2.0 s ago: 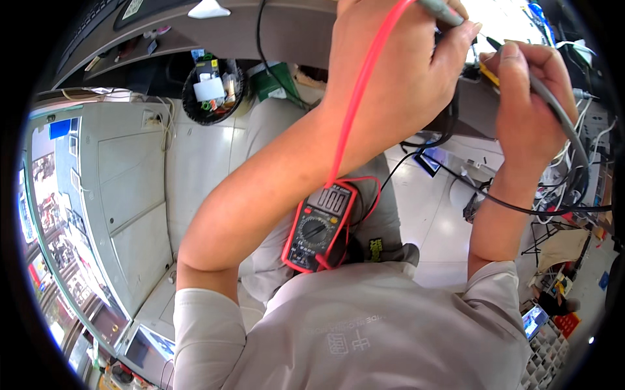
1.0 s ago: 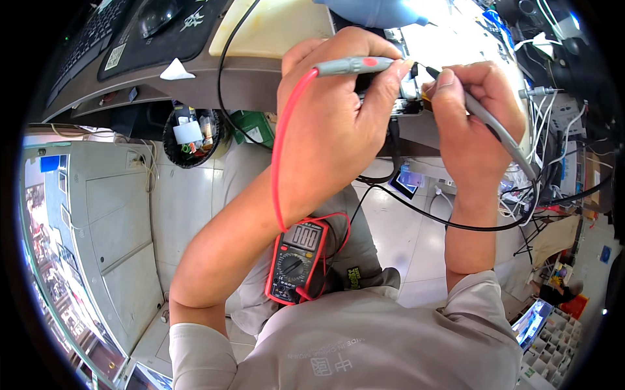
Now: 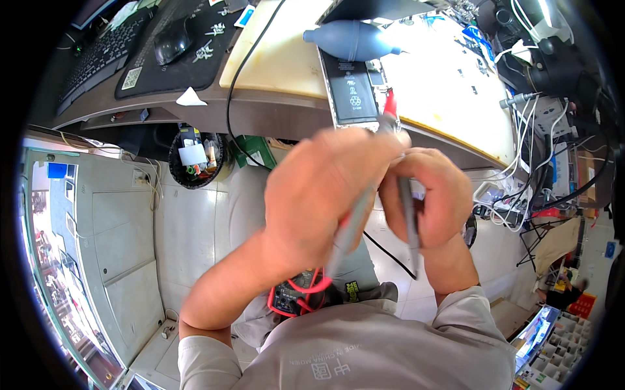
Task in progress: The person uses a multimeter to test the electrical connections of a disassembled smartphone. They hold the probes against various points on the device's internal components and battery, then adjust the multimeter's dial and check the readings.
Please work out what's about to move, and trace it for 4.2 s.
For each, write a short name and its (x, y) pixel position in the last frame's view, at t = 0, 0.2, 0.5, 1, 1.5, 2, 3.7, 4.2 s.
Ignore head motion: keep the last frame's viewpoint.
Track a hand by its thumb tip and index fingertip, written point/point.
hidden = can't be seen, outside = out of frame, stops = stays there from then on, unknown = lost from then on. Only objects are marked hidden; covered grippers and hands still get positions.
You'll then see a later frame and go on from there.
gray test probe with red tip and lead: (365, 185) (408, 185) (417, 220) (420, 232) (456, 161) (441, 150) (435, 155) (436, 156)
gray test probe with black tip and lead: (408, 210) (389, 189) (394, 225) (391, 237) (326, 160) (342, 153) (351, 140) (351, 140)
left hand: (359, 165)/(389, 132) (356, 218)/(425, 174) (377, 248)/(434, 199) (393, 256)/(431, 214) (351, 137)/(365, 117) (363, 125)/(364, 107) (368, 121)/(370, 107) (371, 117)/(373, 103)
right hand: (384, 176)/(394, 155) (386, 192)/(383, 165) (395, 213)/(403, 191) (420, 215)/(412, 183) (430, 130)/(429, 115) (412, 117)/(413, 106) stops

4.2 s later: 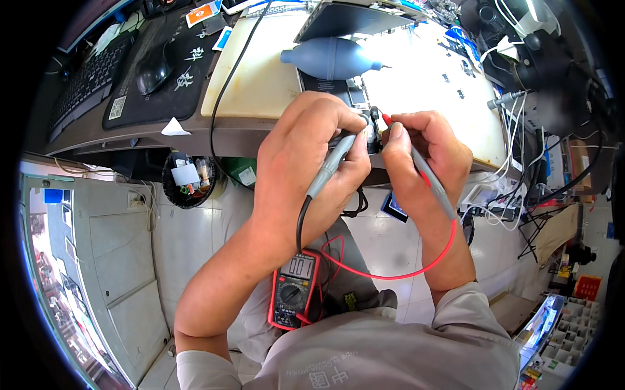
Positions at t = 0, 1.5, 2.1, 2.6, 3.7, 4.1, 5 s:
gray test probe with red tip and lead: (422, 169) (422, 164) (420, 167) (419, 177) (404, 158) (393, 163) (376, 162)
gray test probe with black tip and lead: (333, 162) (331, 158) (334, 164) (310, 170) (308, 162) (299, 163) (323, 168)
left hand: (352, 137)/(353, 123) (348, 132)/(349, 121) (350, 138)/(352, 127) (325, 142)/(337, 122) (324, 146)/(331, 119) (317, 142)/(322, 119) (318, 151)/(346, 111)
right hand: (393, 128)/(398, 123) (392, 125)/(396, 120) (391, 131)/(396, 121) (386, 144)/(396, 122) (374, 121)/(383, 126) (363, 129)/(372, 126) (372, 131)/(370, 108)

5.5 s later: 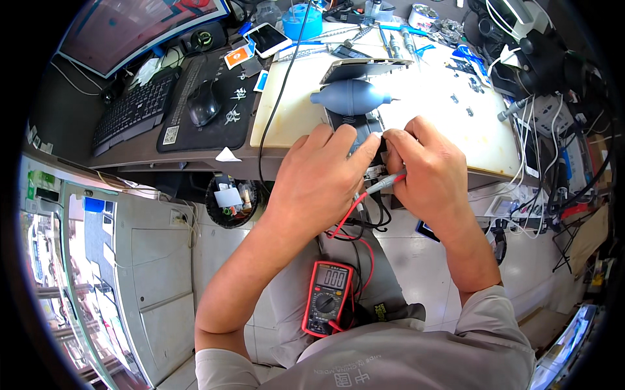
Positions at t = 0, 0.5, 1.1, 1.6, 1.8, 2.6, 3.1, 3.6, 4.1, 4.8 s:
gray test probe with red tip and lead: (398, 175) (405, 171) (408, 157) (375, 164) (365, 162) (372, 158) (378, 192) (390, 191) (395, 192) (433, 188)
gray test probe with black tip and lead: (351, 195) (355, 192) (357, 196) (348, 188) (344, 184) (348, 182) (337, 170) (332, 179) stops
left hand: (349, 175)/(371, 141) (350, 175)/(368, 143) (351, 177)/(374, 145) (353, 187)/(371, 152) (343, 181)/(362, 151) (346, 177)/(355, 154) (340, 171)/(347, 144) (331, 174)/(351, 145) (328, 176)/(352, 146) (324, 178)/(357, 145)
right hand: (397, 160)/(393, 146) (402, 161)/(393, 146) (400, 145)/(390, 135) (392, 152)/(398, 151) (382, 150)/(386, 145) (373, 151)/(368, 137) (368, 185)/(360, 156) (370, 190)/(360, 155) (372, 187)/(367, 159) (414, 163)/(404, 143)

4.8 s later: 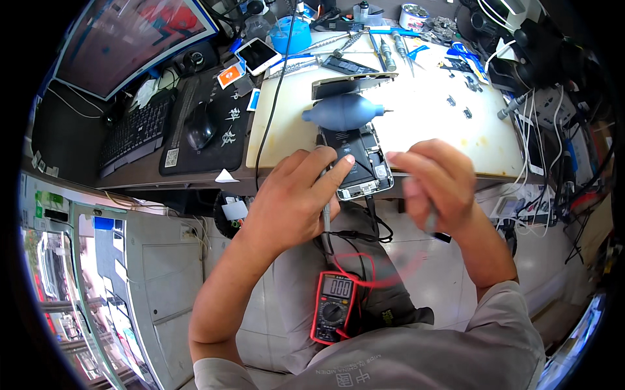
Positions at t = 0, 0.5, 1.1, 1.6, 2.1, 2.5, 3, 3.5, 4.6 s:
gray test probe with red tip and lead: (429, 200) (418, 168) (413, 167) (413, 163) (412, 164) (412, 164) (414, 161) (417, 140) (407, 160)
gray test probe with black tip and lead: (326, 195) (323, 199) (324, 201) (302, 211) (302, 187) (302, 189) (313, 193) (344, 156) (314, 177)
left hand: (322, 194)/(352, 160) (324, 194)/(347, 161) (324, 192)/(346, 161) (329, 196)/(328, 181) (335, 178)/(327, 165) (338, 176)/(326, 168) (341, 172)/(333, 166) (358, 161)/(347, 157) (348, 168)/(333, 163)
right hand: (408, 175)/(397, 156) (378, 152)/(381, 159) (374, 153)/(382, 158) (375, 150)/(382, 158) (375, 149)/(384, 157) (374, 148)/(382, 156) (372, 148)/(383, 153) (372, 135)/(383, 149) (369, 146)/(378, 153)

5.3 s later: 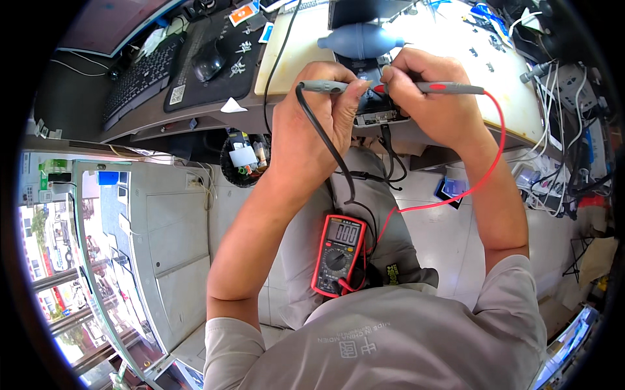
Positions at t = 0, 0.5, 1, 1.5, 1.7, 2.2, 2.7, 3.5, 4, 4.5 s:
red digital multimeter: (338, 256) (338, 256) (338, 256) (340, 255) (352, 250) (329, 254) (304, 248) (301, 255) (303, 260) (284, 282)
gray test probe with red tip and lead: (430, 88) (413, 254) (379, 262) (405, 243) (396, 247) (406, 239) (328, 265) (322, 265) (329, 269) (324, 240)
gray test probe with black tip and lead: (332, 87) (336, 249) (348, 273) hidden hidden hidden hidden hidden hidden hidden
left hand: (364, 81)/(346, 80) (340, 239)/(353, 212) (344, 279)/(340, 248) (340, 258)/(318, 243) (356, 254)/(327, 238) (325, 253)/(326, 237) (300, 244)/(292, 236) (291, 259)/(286, 248) (286, 264)/(283, 247) (261, 281)/(280, 268)
right hand: (390, 74)/(396, 78) (383, 236)/(391, 225) (362, 264)/(364, 241) (397, 242)/(397, 227) (384, 243)/(384, 225) (387, 231)/(389, 209) (315, 269)/(309, 259) (322, 270)/(310, 267) (324, 273)/(313, 273) (296, 245)/(295, 236)

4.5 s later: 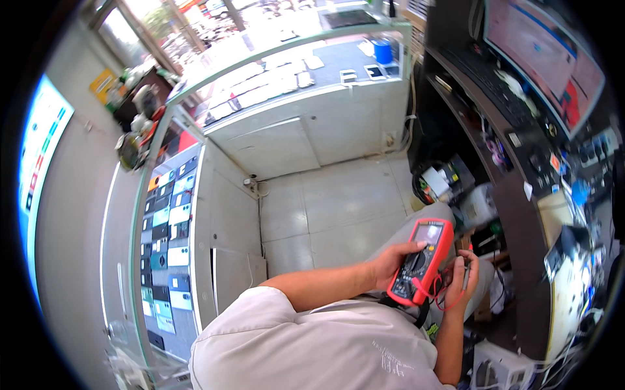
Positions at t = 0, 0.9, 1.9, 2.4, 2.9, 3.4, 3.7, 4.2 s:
red digital multimeter: (420, 261) (347, 246) (166, 206) (173, 173) (141, 201) (135, 258) (138, 259) (112, 233)
gray test probe with red tip and lead: (466, 276) (405, 176) (131, 120) (136, 115) (111, 158) (123, 214) (130, 222) (127, 236)
gray test probe with black tip and lead: hidden (400, 188) (165, 140) (146, 146) (115, 202) (124, 251) (127, 249) (111, 239)
left hand: (421, 243)/(435, 254) (362, 233)/(352, 215) (141, 196)/(144, 211) (134, 136)/(156, 149) (123, 188)/(114, 191) (122, 247)/(121, 244) (126, 252)/(123, 249) (91, 221)/(92, 214)
right hand: (456, 259)/(455, 255) (387, 188)/(395, 184) (147, 143)/(146, 142) (144, 130)/(149, 136) (125, 171)/(116, 173) (127, 226)/(125, 226) (140, 224)/(142, 226) (160, 47)/(164, 51)

